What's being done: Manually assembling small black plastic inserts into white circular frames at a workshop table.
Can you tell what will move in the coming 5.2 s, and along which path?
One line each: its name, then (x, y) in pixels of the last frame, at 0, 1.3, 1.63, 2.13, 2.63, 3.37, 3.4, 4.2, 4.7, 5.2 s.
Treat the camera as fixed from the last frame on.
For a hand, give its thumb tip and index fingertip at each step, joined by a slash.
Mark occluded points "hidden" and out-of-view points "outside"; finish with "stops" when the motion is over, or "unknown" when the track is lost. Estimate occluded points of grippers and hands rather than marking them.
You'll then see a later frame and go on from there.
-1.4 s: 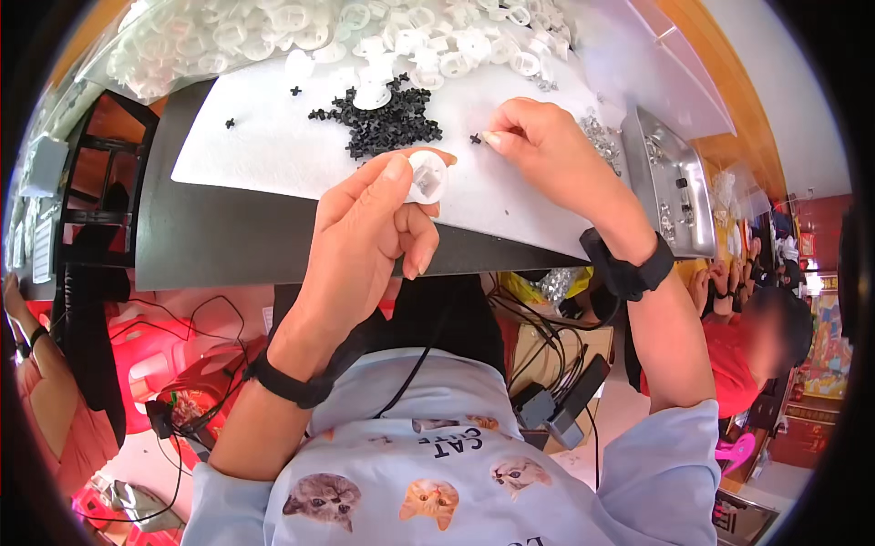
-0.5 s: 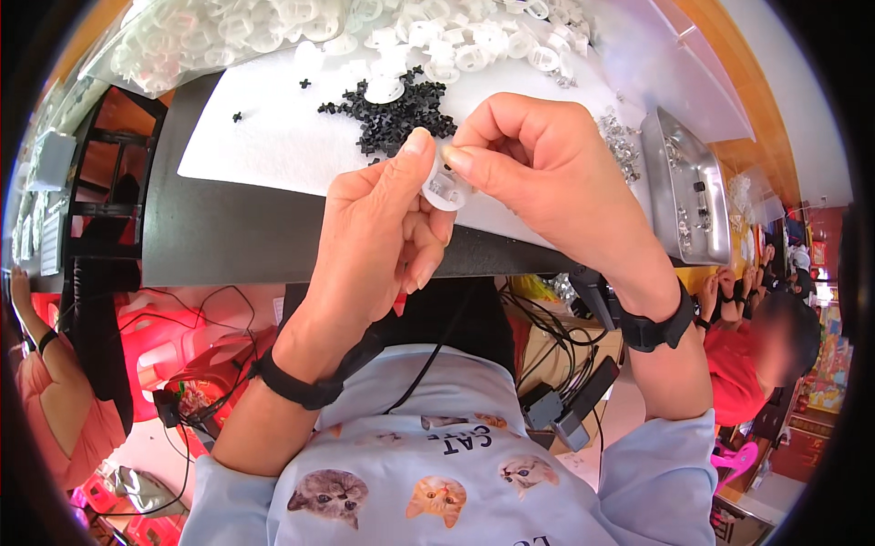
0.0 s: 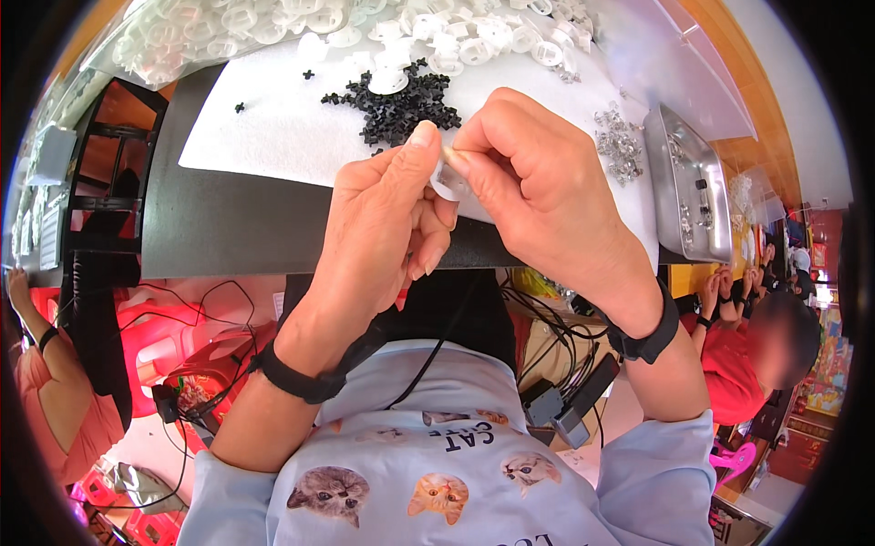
white circular plastic frame: (448, 179) (456, 172) (451, 172) (449, 173) (452, 168) (455, 180) (456, 181) (465, 194) (461, 198) (476, 201)
black cross-shaped plastic insert: hidden (459, 156) (452, 156) hidden hidden (453, 168) (453, 169) (463, 183) (458, 187) hidden
left hand: (419, 121)/(443, 204) (421, 126)/(457, 186) (423, 123)/(460, 185) (423, 123)/(458, 187) (423, 127)/(459, 184) (426, 142)/(468, 166) (429, 143)/(469, 164) (446, 188)/(469, 182) (445, 191)/(476, 184) (461, 193)/(488, 190)
right hand: (468, 160)/(484, 160) (478, 153)/(486, 154) (476, 158)/(482, 154) (472, 169)/(481, 161) (463, 158)/(474, 147) (468, 173)/(488, 189) (467, 179)/(487, 200) (480, 189)/(498, 207) (474, 193)/(491, 212) (488, 196)/(498, 212)

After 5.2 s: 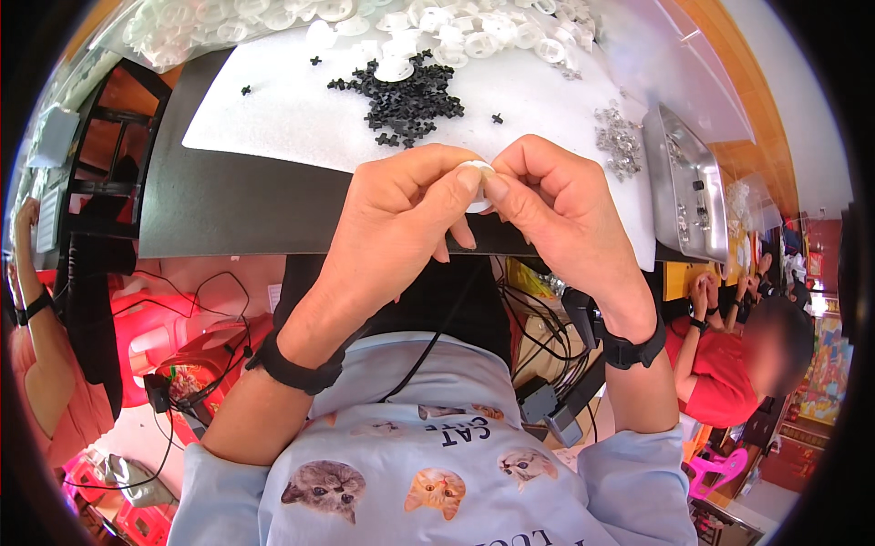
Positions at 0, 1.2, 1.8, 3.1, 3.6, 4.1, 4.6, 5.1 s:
white circular plastic frame: (477, 186) (455, 180) (470, 165) (455, 164) (452, 167) (450, 180) (463, 179) (453, 194)
left hand: (463, 176)/(489, 176) (452, 184)/(463, 182) (451, 165)/(472, 141) (427, 157)/(457, 144) (434, 153)/(463, 144) (446, 169)/(465, 171) (443, 174)/(473, 160) (453, 182)/(467, 181)
right hand: (489, 180)/(499, 198) (477, 187)/(492, 199) (477, 180)/(486, 166) (472, 148)/(474, 163) (468, 154)/(472, 163) (469, 177)/(469, 177) (482, 176)/(480, 170) (470, 189)/(467, 174)

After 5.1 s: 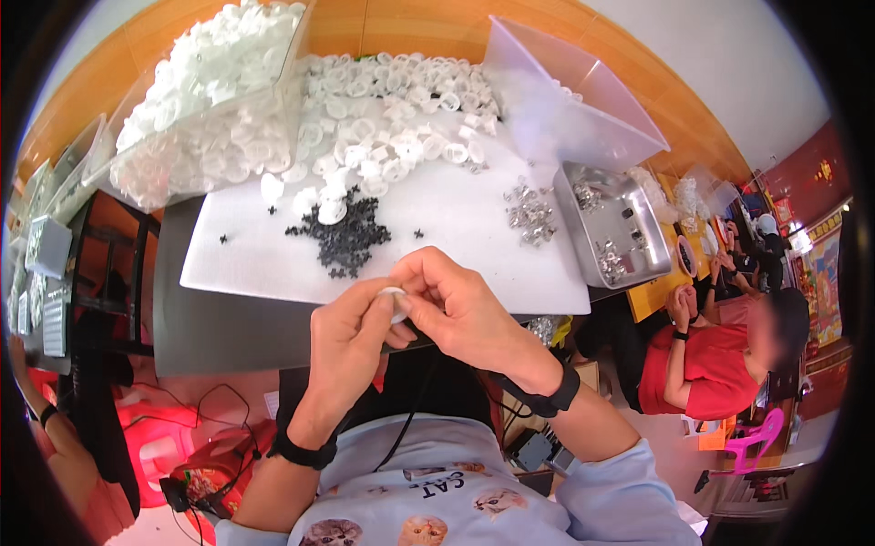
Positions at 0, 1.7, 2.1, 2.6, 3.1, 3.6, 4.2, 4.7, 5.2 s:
white circular plastic frame: hidden (412, 281) (404, 285) (398, 293) (401, 294) (398, 293) (394, 284) stops
small silver metal clip: hidden hidden hidden hidden hidden (460, 207) (434, 247) (394, 283) (389, 286)
left hand: (391, 296)/(404, 290) (383, 273)/(415, 261) (385, 284)/(404, 267) (378, 290)/(401, 283) (387, 293)/(406, 286) (382, 290)/(404, 283) (371, 282)/(393, 269) (380, 285)/(395, 276) (370, 281)/(390, 274)
right hand: (405, 298)/(401, 287) (428, 267)/(443, 275) (416, 268)/(422, 272) (486, 160)/(497, 164) (473, 194)/(487, 198) (471, 205)/(477, 205) (439, 245)/(449, 248) (397, 282)/(409, 287) (429, 313)/(402, 290)

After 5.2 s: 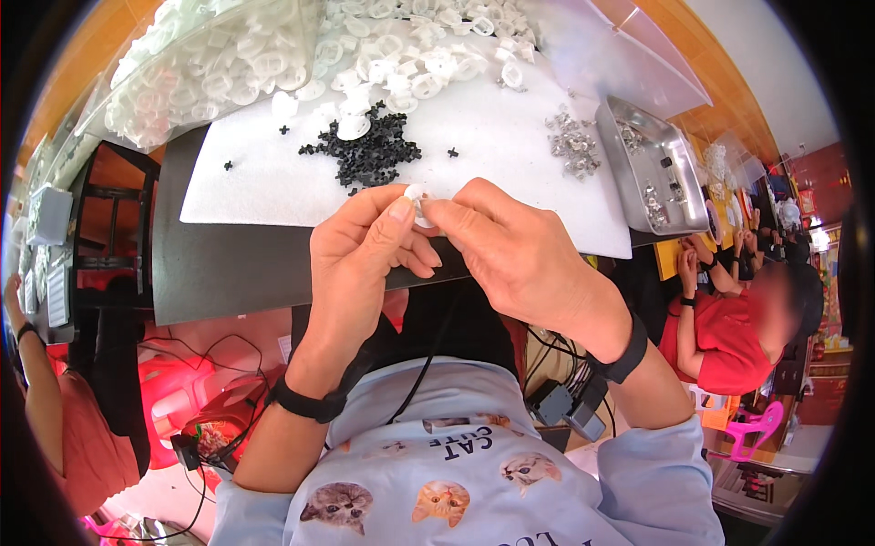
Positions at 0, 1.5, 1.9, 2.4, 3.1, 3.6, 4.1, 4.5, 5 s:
white circular plastic frame: (418, 206) (423, 205) (412, 210) (419, 214) (421, 216) (419, 217) (416, 215) (402, 214) (398, 211)
black cross-shaped plastic insert: (453, 153) (453, 153) (453, 153) hidden hidden (473, 171) (459, 176) (445, 181) (389, 193)
small silver metal clip: (420, 209) hidden (413, 210) (421, 214) (421, 216) (420, 217) (416, 215) (401, 216) (398, 213)
left hand: (399, 201)/(420, 196) (418, 223)/(423, 193) (386, 205)/(407, 193) (394, 209)/(414, 193) (397, 212)/(419, 201) (397, 213)/(417, 200) (385, 209)/(411, 195) (360, 190)/(409, 202) (359, 175)/(402, 220)
right hand: (465, 242)/(435, 212) (434, 220)/(431, 221) (505, 154)/(494, 151) (470, 149)/(466, 149) (479, 149)/(473, 146) (486, 177)/(479, 174) (491, 179)/(488, 179) (460, 183)/(458, 189) (401, 191)/(405, 198)

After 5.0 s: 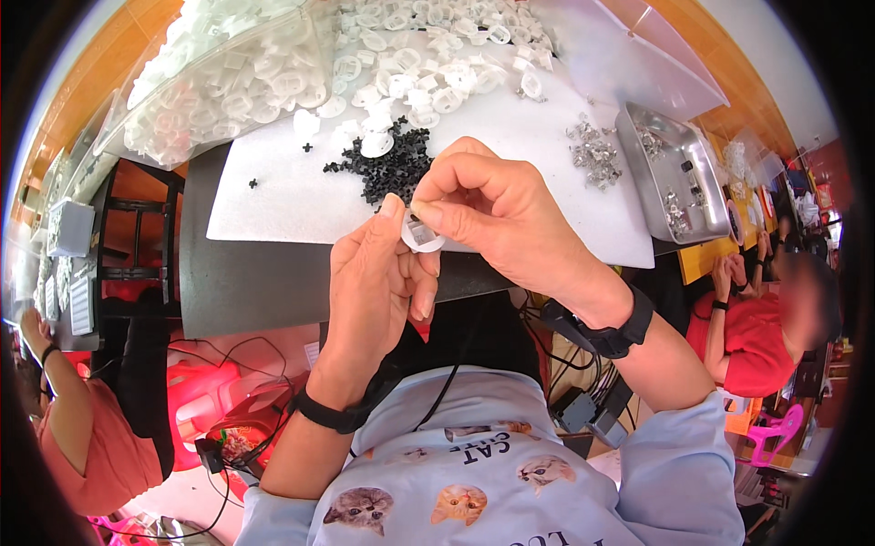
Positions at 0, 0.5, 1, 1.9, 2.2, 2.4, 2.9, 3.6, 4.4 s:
white circular plastic frame: (422, 229) (421, 232) (432, 232) (440, 236) (443, 235) (445, 239) (445, 242) hidden hidden
black cross-shaped plastic insert: (413, 214) hidden hidden (434, 230) (438, 230) (441, 232) hidden hidden hidden
small silver metal clip: (422, 232) (421, 235) (429, 238) (442, 243) (446, 242) (447, 245) hidden hidden hidden
left hand: (382, 196)/(426, 238) (381, 196)/(426, 242) (396, 207)/(442, 218) (425, 240)/(452, 215) (430, 238)/(457, 214) (433, 241)/(460, 220) (439, 235)/(460, 221) (456, 247)/(462, 224) (450, 238)/(465, 220)
right hand: (424, 211)/(429, 218) (421, 221)/(428, 217) (427, 218)/(437, 217) (454, 226)/(479, 243) (454, 228)/(474, 242) (458, 232)/(479, 247) (453, 236)/(476, 247) (566, 56)/(579, 68) (524, 127)/(530, 105)

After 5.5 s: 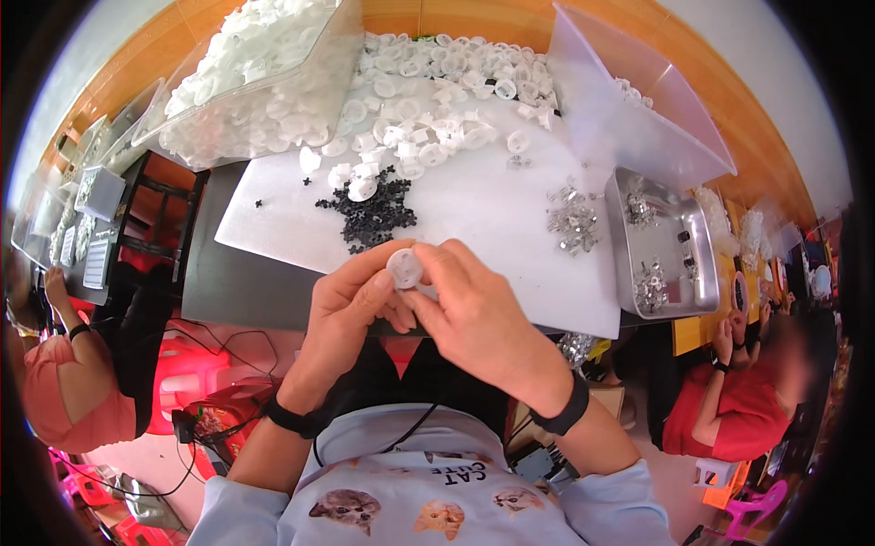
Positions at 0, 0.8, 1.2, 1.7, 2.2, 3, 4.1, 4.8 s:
left hand: (388, 270)/(412, 251) (388, 271)/(410, 261) (389, 263)/(419, 262) (383, 260)/(417, 262) (381, 259)/(417, 257) (378, 257)/(413, 257) (380, 278)/(397, 250) (369, 268)/(398, 252)
right hand: (414, 295)/(414, 254) (541, 203)/(543, 183) (558, 156)/(547, 150) (545, 164)/(545, 166) (424, 275)/(434, 279) (418, 295)/(411, 277) (403, 287)/(404, 294) (428, 259)/(430, 261)

